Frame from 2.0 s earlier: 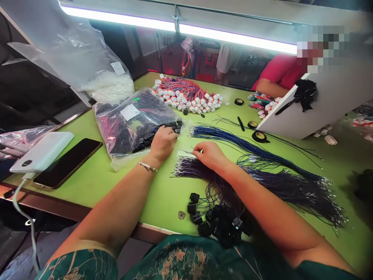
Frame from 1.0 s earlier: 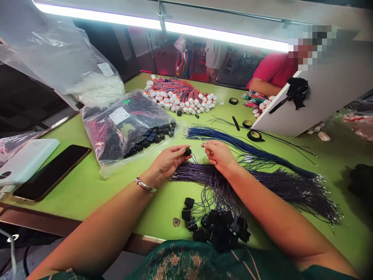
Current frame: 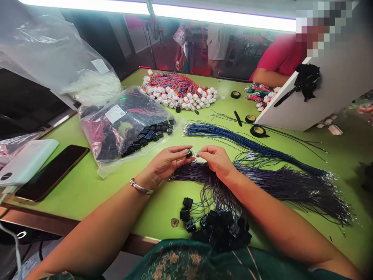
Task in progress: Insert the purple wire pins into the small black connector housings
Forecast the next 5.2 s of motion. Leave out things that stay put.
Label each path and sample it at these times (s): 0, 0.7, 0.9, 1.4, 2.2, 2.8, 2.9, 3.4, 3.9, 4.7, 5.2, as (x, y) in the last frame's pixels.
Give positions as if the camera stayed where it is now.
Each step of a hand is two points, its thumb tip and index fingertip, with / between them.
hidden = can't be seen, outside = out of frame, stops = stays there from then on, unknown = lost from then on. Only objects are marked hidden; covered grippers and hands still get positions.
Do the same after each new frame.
small black connector housing: (189, 154) (190, 154) (191, 155) (194, 158) (196, 156) (195, 155) (196, 156) (194, 155) (197, 158) (193, 158) (192, 159)
purple wire with metal pins: (197, 156) (197, 158) (197, 158) (198, 161) (199, 159) (198, 158) (199, 159) (198, 158) (200, 160) (204, 160) (203, 162)
blue wire with metal pins: hidden hidden hidden hidden hidden hidden hidden hidden hidden (224, 134) (190, 142)
left hand: (190, 152)/(192, 148) (189, 152)/(190, 149) (190, 154)/(190, 150) (195, 159)/(194, 155) (196, 159)/(195, 156) (195, 158)/(193, 155) (196, 159)/(195, 156) (195, 158)/(192, 153) (197, 160)/(195, 155) (194, 160)/(193, 156) (193, 160)/(192, 156)
right hand: (198, 154)/(198, 158) (199, 156)/(198, 159) (198, 156)/(197, 161) (200, 159)/(199, 163) (199, 157)/(199, 159) (198, 155)/(200, 160) (198, 156)/(199, 160) (197, 155)/(199, 160) (197, 156)/(198, 160) (223, 133)/(223, 137) (188, 144)/(189, 147)

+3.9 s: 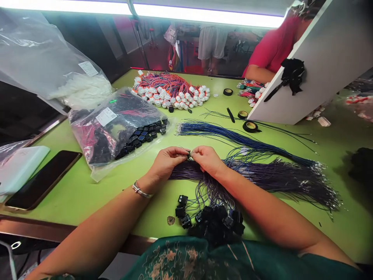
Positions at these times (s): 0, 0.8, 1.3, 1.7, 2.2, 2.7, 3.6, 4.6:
small black connector housing: (189, 156) (185, 157) (185, 158) (183, 151) (185, 152) (188, 155) stops
blue wire with metal pins: hidden (216, 131) (182, 141) (193, 151) (192, 154) stops
left hand: (189, 158)/(188, 154) (186, 158)/(185, 154) (185, 158)/(185, 154) (182, 152)/(181, 145) (183, 152)/(183, 146) (188, 157)/(189, 151) stops
right hand: (190, 155)/(191, 158) (214, 131)/(214, 135) (180, 143)/(181, 146) (193, 152)/(192, 159) (194, 153)/(194, 159) (196, 156)/(195, 162) (194, 156)/(194, 158) (191, 154)/(193, 158)

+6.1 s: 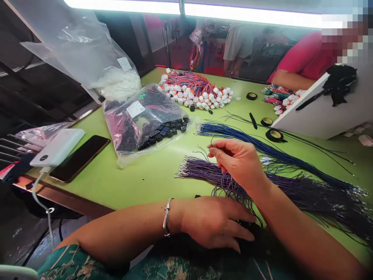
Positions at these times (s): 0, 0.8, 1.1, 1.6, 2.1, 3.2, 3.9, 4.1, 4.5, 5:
small black connector housing: hidden (171, 132) (172, 133) (205, 153) stops
purple wire with metal pins: (210, 148) (211, 155) (212, 154) (214, 157) (212, 157) stops
left hand: (245, 255)/(254, 243) (171, 136)/(172, 131) (169, 132)/(169, 129) (206, 152)/(206, 149) (207, 152)/(204, 150) (206, 153)/(205, 147) (206, 153)/(206, 149) (208, 155)/(207, 149) (210, 155)/(208, 150) (207, 153)/(205, 148)
right hand: (211, 149)/(207, 150) (213, 155)/(210, 158) (215, 155)/(212, 157) (215, 155)/(214, 160) (214, 155)/(213, 159) (214, 157)/(213, 162) (213, 156)/(211, 160) (213, 157)/(212, 161) (212, 155)/(212, 159) (212, 155)/(212, 157)

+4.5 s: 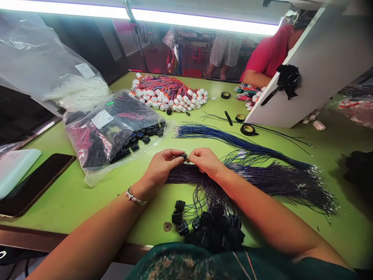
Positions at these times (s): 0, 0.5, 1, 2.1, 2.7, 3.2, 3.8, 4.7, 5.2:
small black connector housing: (185, 157) (184, 156) (184, 156) (184, 156) (182, 155) (180, 156) (182, 158) (177, 156) (179, 153)
blue wire with metal pins: hidden hidden hidden hidden hidden (191, 134) (193, 134) (178, 142) (188, 152)
left hand: (186, 158)/(185, 153) (183, 157)/(182, 152) (185, 158)/(183, 152) (185, 158)/(183, 152) (183, 156)/(181, 151) (180, 155)/(179, 151) (182, 158)/(182, 154) (179, 155)/(179, 142) (178, 154)/(179, 147)
right hand: (189, 158)/(189, 161) (189, 157)/(189, 159) (187, 158)/(188, 160) (187, 157)/(189, 158) (186, 156)/(189, 159) (190, 136)/(191, 138) (192, 137)/(192, 139) (177, 145)/(175, 148) (189, 152)/(190, 157)

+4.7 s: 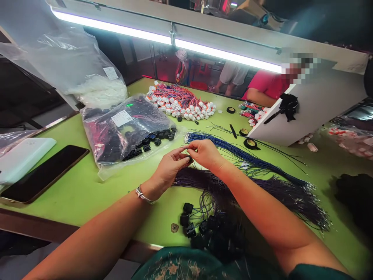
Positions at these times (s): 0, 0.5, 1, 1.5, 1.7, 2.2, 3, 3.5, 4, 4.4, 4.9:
small black connector housing: hidden hidden hidden hidden hidden hidden hidden (163, 141) (187, 155) (191, 160) (191, 160)
blue wire with metal pins: (190, 147) (200, 157) (199, 161) (199, 161) (200, 161) (199, 162) hidden hidden hidden hidden hidden
purple wire with metal pins: hidden hidden hidden hidden hidden hidden (194, 163) (190, 164) (198, 156) (197, 160) (197, 162)
left hand: (194, 159)/(193, 148) (191, 158)/(192, 152) (194, 160)/(194, 154) (197, 162)/(197, 156) (196, 160)/(195, 155) (198, 163)/(197, 157) (208, 194)/(215, 197) (163, 147)/(166, 143) (192, 159)/(190, 150) (191, 158)/(194, 156) (191, 158)/(192, 158)
right hand: (190, 150)/(187, 153) (200, 158)/(200, 163) (201, 162)/(201, 167) (200, 161)/(201, 166) (201, 162)/(200, 163) (200, 164)/(199, 166) (193, 167)/(194, 171) (190, 166)/(188, 168) (198, 155)/(198, 160) (199, 159)/(197, 163) (199, 161)/(196, 166)

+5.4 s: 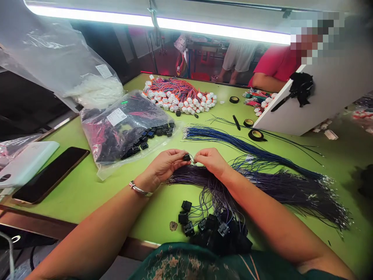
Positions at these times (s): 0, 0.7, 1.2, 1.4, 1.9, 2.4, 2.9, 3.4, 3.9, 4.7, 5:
blue wire with metal pins: hidden hidden hidden hidden hidden hidden hidden hidden hidden (201, 144) (198, 156)
left hand: (188, 153)/(186, 154) (191, 159)/(190, 152) (189, 156)/(187, 151) (188, 157)/(187, 152) (190, 158)/(189, 153) (190, 157)/(189, 153) (190, 156)/(189, 155) (191, 156)/(190, 155) (190, 162)/(190, 158) (189, 158)/(189, 149) (189, 155)/(189, 148)
right hand: (195, 159)/(194, 163) (197, 158)/(196, 162) (197, 157)/(195, 162) (196, 159)/(194, 162) (197, 159)/(196, 164) (194, 157)/(194, 161) (195, 158)/(193, 159) (195, 159)/(194, 161) (196, 156)/(194, 157) (202, 146)/(201, 150) (200, 156)/(198, 160)

